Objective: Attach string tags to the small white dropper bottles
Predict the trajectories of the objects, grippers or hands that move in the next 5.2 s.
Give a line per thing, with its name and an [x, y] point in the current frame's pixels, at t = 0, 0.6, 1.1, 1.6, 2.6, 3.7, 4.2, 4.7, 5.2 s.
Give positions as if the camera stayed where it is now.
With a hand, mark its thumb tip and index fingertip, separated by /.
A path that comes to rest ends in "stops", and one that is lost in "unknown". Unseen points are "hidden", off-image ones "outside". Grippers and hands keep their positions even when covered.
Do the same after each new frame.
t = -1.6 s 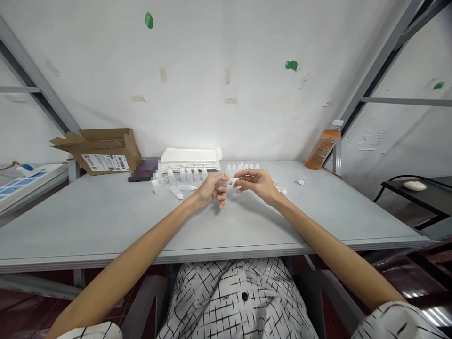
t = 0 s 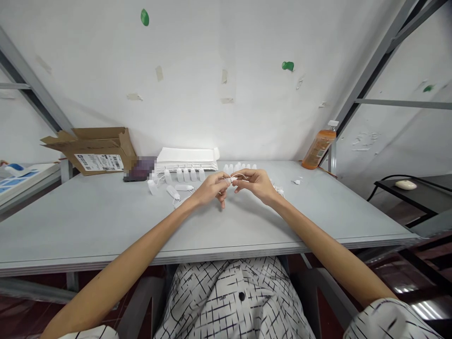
right hand: [232, 183]/[230, 179] [233, 174]/[241, 190] [231, 181]/[232, 183] [231, 177]/[235, 191] stops

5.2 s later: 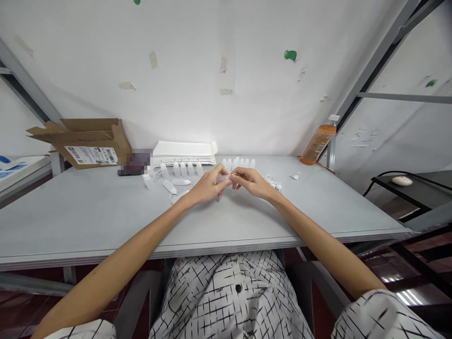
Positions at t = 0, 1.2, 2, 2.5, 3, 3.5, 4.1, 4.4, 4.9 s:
small white dropper bottle: [223, 178] [221, 169] stops
left hand: [233, 181]/[228, 179] [226, 170]/[226, 168] stops
right hand: [229, 176]/[231, 183] [238, 164]/[236, 168] [238, 169]/[238, 167] [238, 170]/[239, 168] [235, 171]/[237, 171] [236, 167]/[239, 169] [237, 166]/[238, 158] [239, 165]/[243, 165] [241, 164]/[240, 162]

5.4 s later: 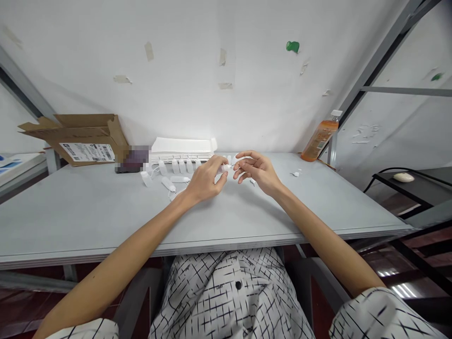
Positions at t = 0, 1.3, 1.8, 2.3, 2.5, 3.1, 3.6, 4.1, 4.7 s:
small white dropper bottle: [223, 169] [225, 170] [226, 170] [226, 170] [226, 171] [226, 171] [225, 172] [224, 171] [213, 160]
left hand: [225, 173]/[227, 168] [229, 171]/[229, 172] [228, 171]/[229, 173] [229, 171]/[229, 173] [229, 171]/[229, 173] [229, 172]/[229, 173] [229, 174]/[227, 176] [226, 173]/[227, 175] [216, 162]/[216, 161]

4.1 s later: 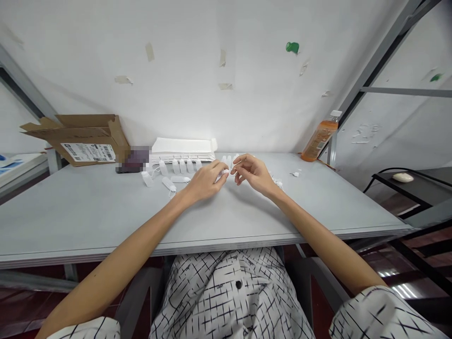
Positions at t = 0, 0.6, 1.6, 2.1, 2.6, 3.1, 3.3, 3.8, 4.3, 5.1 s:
small white dropper bottle: [225, 171] [213, 160] [144, 177] stops
thin white string tag: hidden hidden hidden hidden hidden hidden hidden hidden [265, 173] [265, 154]
left hand: [227, 173]/[227, 175] [216, 162]/[216, 161] [150, 179]/[143, 180] [149, 180]/[140, 183] [149, 172]/[135, 175] [224, 161]/[222, 153] [230, 165]/[225, 148] [228, 166]/[223, 155] [225, 165]/[223, 160] [229, 163]/[229, 159]
right hand: [235, 168]/[235, 165] [237, 164]/[234, 164] [234, 169]/[234, 172] [235, 170]/[233, 173] [235, 172]/[233, 175] [239, 170]/[237, 175] [255, 159]/[253, 163] [272, 169]/[266, 168] [272, 174]/[267, 174] [267, 153]/[268, 156]

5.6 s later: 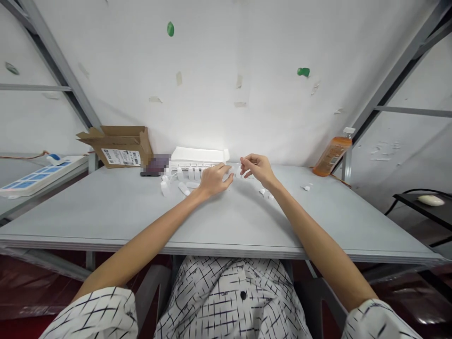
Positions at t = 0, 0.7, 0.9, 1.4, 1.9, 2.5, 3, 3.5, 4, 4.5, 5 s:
thin white string tag: [241, 165] [237, 176] [237, 174] [240, 168] [241, 168] [237, 168] [236, 167] [235, 166] [235, 165] [231, 169] [231, 171]
left hand: [230, 174]/[230, 169] [230, 179]/[232, 175] [231, 178]/[232, 176] [233, 179]/[234, 177] [236, 180]/[236, 171] [237, 178]/[235, 169] [237, 177]/[233, 171] [237, 178]/[232, 173] [236, 174]/[233, 167] [232, 169]/[228, 171] [233, 171]/[227, 173]
right hand: [239, 157]/[244, 165] [235, 171]/[240, 176] [235, 170]/[240, 175] [235, 167]/[239, 174] [237, 167]/[239, 174] [235, 170]/[235, 175] [237, 169]/[235, 175] [234, 171]/[234, 178] [236, 169]/[234, 174] [234, 172]/[232, 175] [233, 173]/[231, 176]

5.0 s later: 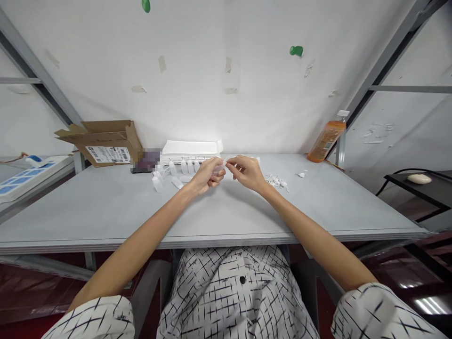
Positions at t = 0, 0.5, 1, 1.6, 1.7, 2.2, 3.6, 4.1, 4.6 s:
small white cap: hidden hidden hidden hidden hidden hidden [253, 179] [242, 175] [230, 168]
left hand: [227, 162]/[220, 165] [224, 169]/[219, 169] [224, 172]/[219, 171] [229, 167]/[224, 170] [229, 165]/[224, 169] [228, 159]/[223, 167] [223, 160]/[216, 165] [223, 163]/[217, 166] [228, 168]/[223, 169]
right hand: [227, 164]/[225, 168] [226, 171]/[226, 177] [228, 173]/[229, 179] [228, 168]/[228, 173] [228, 168]/[228, 171] [228, 163]/[229, 168] [256, 180]/[258, 180] [243, 178]/[244, 177] [231, 170]/[227, 168]

